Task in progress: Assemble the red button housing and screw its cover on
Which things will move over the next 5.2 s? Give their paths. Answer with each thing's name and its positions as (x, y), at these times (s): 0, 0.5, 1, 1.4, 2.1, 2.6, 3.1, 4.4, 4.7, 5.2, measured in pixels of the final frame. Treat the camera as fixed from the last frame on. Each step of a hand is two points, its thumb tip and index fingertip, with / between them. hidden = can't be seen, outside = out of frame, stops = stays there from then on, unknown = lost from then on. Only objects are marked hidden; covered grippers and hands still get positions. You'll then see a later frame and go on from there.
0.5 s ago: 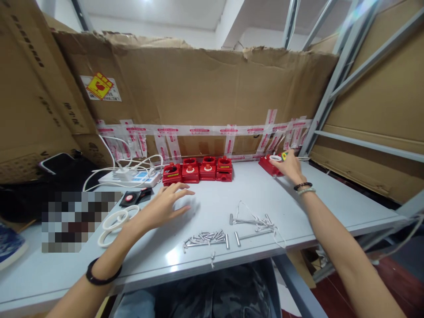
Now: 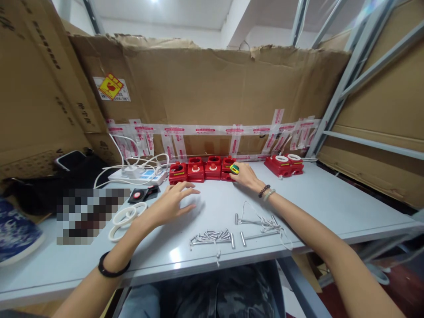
green and yellow screwdriver: (235, 169) (242, 182) (227, 202) (235, 197) (239, 185) (243, 191) stops
red housing cover: (228, 165) (232, 174) (211, 192) (213, 197) (209, 192) (210, 176) (237, 172) (228, 182) (231, 181) (228, 180)
red housing base: (227, 177) (232, 188) (216, 211) (225, 213) (213, 210) stops
white plastic ring: (124, 216) (124, 216) (124, 216) (124, 216) (124, 216) (124, 216) (124, 216) (202, 181) (218, 180) (216, 181)
left hand: (195, 205)/(200, 196) (197, 206)/(203, 196) (192, 201)/(211, 182) (203, 211)/(218, 183) (207, 207)/(205, 186) (213, 194)/(205, 172) (210, 202)/(211, 194) (200, 191)/(201, 169) (220, 192)/(220, 169) (219, 192)/(220, 169)
right hand: (233, 174)/(233, 172) (242, 189)/(242, 188) (230, 211)/(226, 208) (241, 204)/(232, 205) (235, 191)/(237, 187) (228, 191)/(226, 175) (235, 173)/(237, 158) (226, 196)/(228, 165) (226, 199)/(227, 165) (225, 202)/(226, 165)

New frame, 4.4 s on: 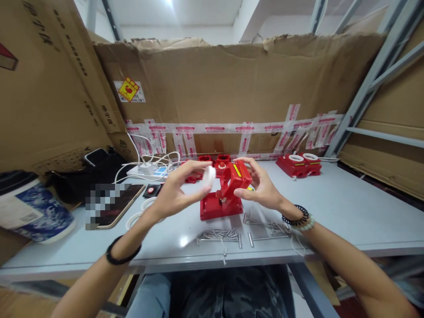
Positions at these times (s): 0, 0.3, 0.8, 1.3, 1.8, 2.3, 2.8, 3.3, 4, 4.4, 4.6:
red housing cover: (235, 179) (237, 179) (236, 178) (237, 178) (237, 180) (237, 180) (240, 195) (237, 195) (245, 201) (252, 201) (248, 198)
white plastic ring: (209, 178) (226, 178) (222, 179) (221, 179) (221, 180) (221, 180) (225, 185) (224, 184) (226, 191) (230, 195) (230, 186)
left hand: (208, 188)/(209, 166) (227, 190)/(228, 167) (226, 190)/(227, 167) (226, 190)/(227, 166) (224, 190)/(224, 167) (225, 191)/(226, 167) (226, 197)/(235, 176) (227, 196)/(229, 171) (223, 200)/(237, 188) (222, 199)/(242, 197) (227, 206)/(235, 175)
right hand: (234, 194)/(236, 163) (233, 197)/(235, 163) (232, 201)/(234, 163) (232, 200)/(234, 162) (232, 201)/(236, 162) (232, 202)/(235, 162) (238, 173)/(231, 182) (236, 178)/(230, 179) (237, 173)/(229, 188) (239, 169)/(237, 186) (241, 169)/(235, 182)

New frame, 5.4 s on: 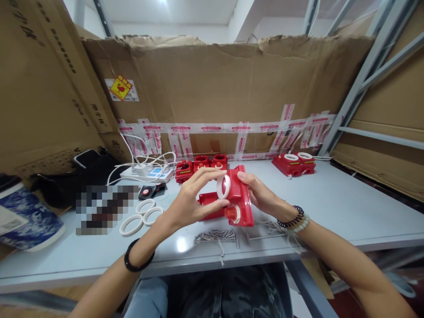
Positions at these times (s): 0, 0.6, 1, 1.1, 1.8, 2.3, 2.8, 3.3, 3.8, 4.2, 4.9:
red housing cover: (238, 196) (246, 203) (232, 187) (229, 189) (232, 184) (232, 184) (232, 184) (234, 184) (235, 199) (236, 202) (232, 192)
white plastic ring: (224, 186) (225, 196) (218, 186) (217, 184) (218, 183) (218, 183) (218, 183) (219, 184) (222, 189) (222, 192) (221, 181)
left hand: (227, 201)/(228, 174) (225, 208)/(233, 189) (220, 195)/(221, 173) (219, 189)/(219, 172) (219, 187)/(218, 171) (220, 189)/(219, 172) (221, 190)/(220, 171) (221, 196)/(222, 170) (218, 204)/(230, 180) (221, 204)/(230, 186) (222, 195)/(225, 175)
right hand: (236, 172)/(229, 185) (235, 175)/(230, 190) (227, 210)/(231, 165) (227, 204)/(231, 171) (225, 206)/(232, 162) (225, 208)/(232, 163) (225, 209)/(233, 163) (228, 205)/(232, 163) (233, 188)/(227, 171) (233, 183)/(224, 179) (231, 181)/(229, 169)

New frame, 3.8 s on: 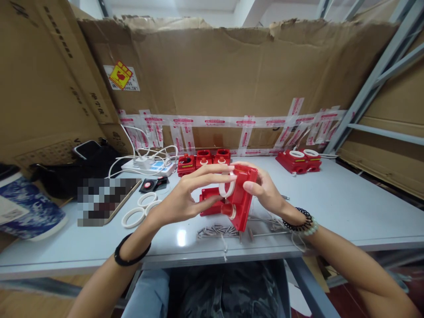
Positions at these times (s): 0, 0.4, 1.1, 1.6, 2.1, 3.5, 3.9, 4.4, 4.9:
red housing cover: (241, 195) (242, 198) (237, 188) (237, 191) (238, 194) (250, 198) (241, 198) (254, 157) (251, 163)
white plastic ring: (227, 185) (227, 187) (226, 176) (226, 178) (225, 183) (229, 188) (227, 184) (253, 147) (243, 159)
left hand: (224, 200)/(237, 176) (226, 201)/(237, 181) (227, 191)/(231, 170) (225, 188)/(228, 162) (228, 190)/(231, 168) (226, 200)/(237, 180) (228, 196)/(235, 174) (214, 178)/(218, 172) (162, 188)/(160, 186)
right hand: (240, 184)/(233, 166) (239, 179)/(229, 174) (237, 177)/(234, 165) (238, 176)/(230, 169) (237, 176)/(229, 171) (239, 165)/(229, 185) (237, 167)/(228, 184) (259, 154)/(267, 147) (246, 165)/(258, 148)

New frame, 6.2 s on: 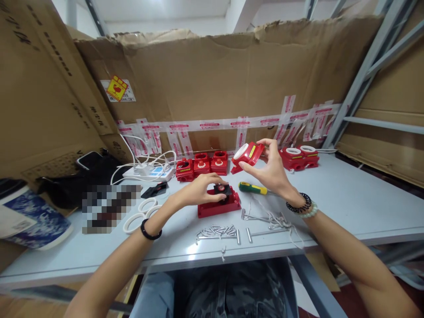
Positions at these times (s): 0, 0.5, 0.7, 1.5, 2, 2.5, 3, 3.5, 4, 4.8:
red housing cover: (247, 156) (241, 157) (226, 170) (219, 180) (218, 183) (221, 170) (229, 160) (233, 157) (231, 158) (216, 182)
white plastic ring: (241, 151) (243, 145) (228, 158) (224, 172) (223, 176) (230, 163) (238, 153) (243, 149) (241, 151) (221, 177)
clear round disc: hidden hidden hidden hidden hidden (170, 195) (182, 186) (220, 186) (221, 187) hidden
left hand: (225, 197)/(229, 186) (221, 187)/(221, 174) (217, 184)/(215, 157) (200, 186)/(199, 171) (211, 189)/(211, 165) (174, 201)/(170, 193) (188, 190)/(186, 183) (224, 191)/(223, 186) (224, 193)/(224, 186) (217, 193)/(214, 168)
right hand: (241, 164)/(257, 145) (246, 157)/(259, 145) (234, 170)/(241, 157) (227, 191)/(227, 167) (225, 194)/(225, 172) (229, 181)/(233, 161) (235, 171)/(241, 153) (238, 166)/(244, 150) (236, 169)/(242, 152) (223, 196)/(224, 171)

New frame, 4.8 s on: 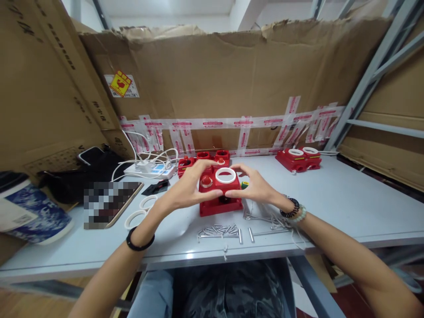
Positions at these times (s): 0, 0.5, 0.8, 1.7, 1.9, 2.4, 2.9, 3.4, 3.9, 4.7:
red housing cover: (219, 181) (220, 190) stops
white plastic ring: (225, 176) (224, 183) stops
left hand: (221, 192)/(219, 167) (224, 201)/(227, 177) (224, 203)/(228, 179) (225, 204)/(229, 180) (224, 204)/(228, 180) (222, 204)/(229, 181) (225, 206)/(226, 186) (226, 207)/(223, 185) stops
right hand: (227, 195)/(228, 170) (227, 203)/(222, 184) (229, 204)/(224, 190) (231, 201)/(223, 191) (231, 201)/(222, 192) (231, 201)/(223, 191) (231, 201)/(223, 192) (231, 203)/(222, 192) (231, 200)/(223, 196) (231, 203)/(224, 183)

